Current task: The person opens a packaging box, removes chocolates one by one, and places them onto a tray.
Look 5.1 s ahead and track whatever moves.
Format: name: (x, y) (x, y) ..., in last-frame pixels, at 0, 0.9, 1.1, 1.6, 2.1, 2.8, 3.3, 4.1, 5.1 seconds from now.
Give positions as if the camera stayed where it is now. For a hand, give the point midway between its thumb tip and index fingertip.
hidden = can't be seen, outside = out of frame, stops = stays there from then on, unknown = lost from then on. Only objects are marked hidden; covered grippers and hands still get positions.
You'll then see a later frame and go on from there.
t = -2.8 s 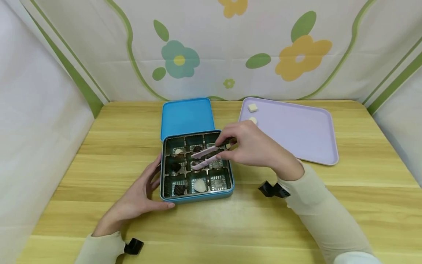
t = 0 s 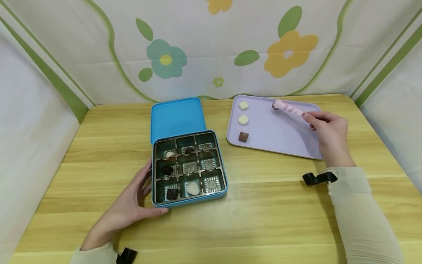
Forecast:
pink tongs: (299, 113) (300, 114) (300, 113) (303, 113) (303, 113) (299, 112) (299, 113) (296, 112) (276, 111)
right hand: (306, 113) (305, 113) (306, 113) (308, 112) (309, 113) (305, 112) (307, 113) (302, 112) (282, 111)

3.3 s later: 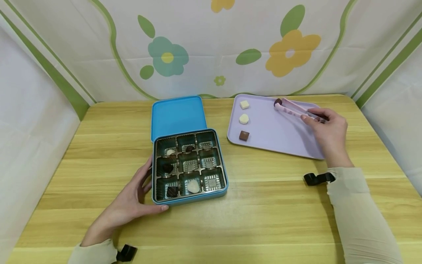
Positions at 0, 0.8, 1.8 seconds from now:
pink tongs: (301, 112) (297, 112) (277, 110)
round milk chocolate: (278, 103) (269, 107) hidden
right hand: (308, 113) (303, 112) (283, 110)

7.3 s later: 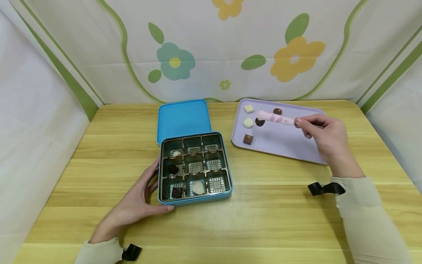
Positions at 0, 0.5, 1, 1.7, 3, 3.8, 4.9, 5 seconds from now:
pink tongs: (290, 121) (305, 127) (303, 124) (266, 135) (218, 170) (222, 160) (245, 146) (250, 145)
round dark chocolate: (260, 122) (277, 126) stops
leaf-shaped white chocolate: (198, 188) (198, 188) (198, 188) (198, 188) (198, 188) (196, 179) (211, 156) (216, 153)
right hand: (298, 120) (312, 127) (311, 124) (273, 133) (221, 171) (227, 158) (253, 144) (259, 141)

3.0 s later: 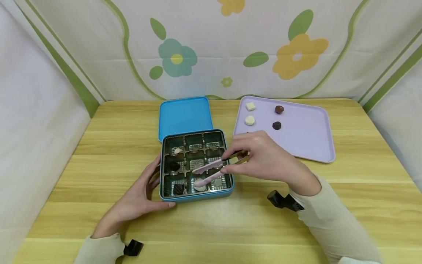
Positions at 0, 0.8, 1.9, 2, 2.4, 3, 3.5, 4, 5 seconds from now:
pink tongs: (220, 167) (224, 158) (246, 144) (252, 143) (282, 136) (311, 137) (310, 140) (311, 138) (293, 144)
leaf-shaped white chocolate: (200, 187) (197, 176) (213, 154) (218, 151) (247, 138) (277, 137) (278, 140) stops
right hand: (223, 169) (229, 155) (255, 142) (261, 139) (291, 134) (321, 137) (317, 138) (318, 137) (301, 137)

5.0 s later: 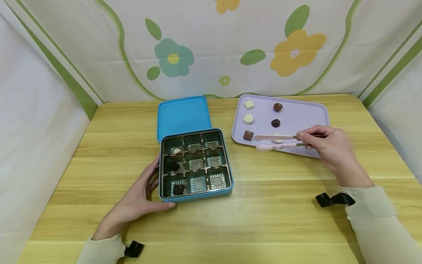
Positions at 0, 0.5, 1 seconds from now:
pink tongs: (291, 142) (277, 143) (227, 146)
right hand: (300, 134) (286, 138) (237, 139)

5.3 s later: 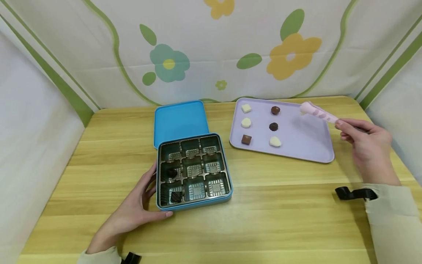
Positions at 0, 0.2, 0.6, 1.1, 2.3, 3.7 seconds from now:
pink tongs: (333, 119) (335, 119) (335, 122) (331, 121) (325, 120) (270, 123)
right hand: (343, 120) (345, 120) (341, 121) (337, 122) (330, 122) (278, 123)

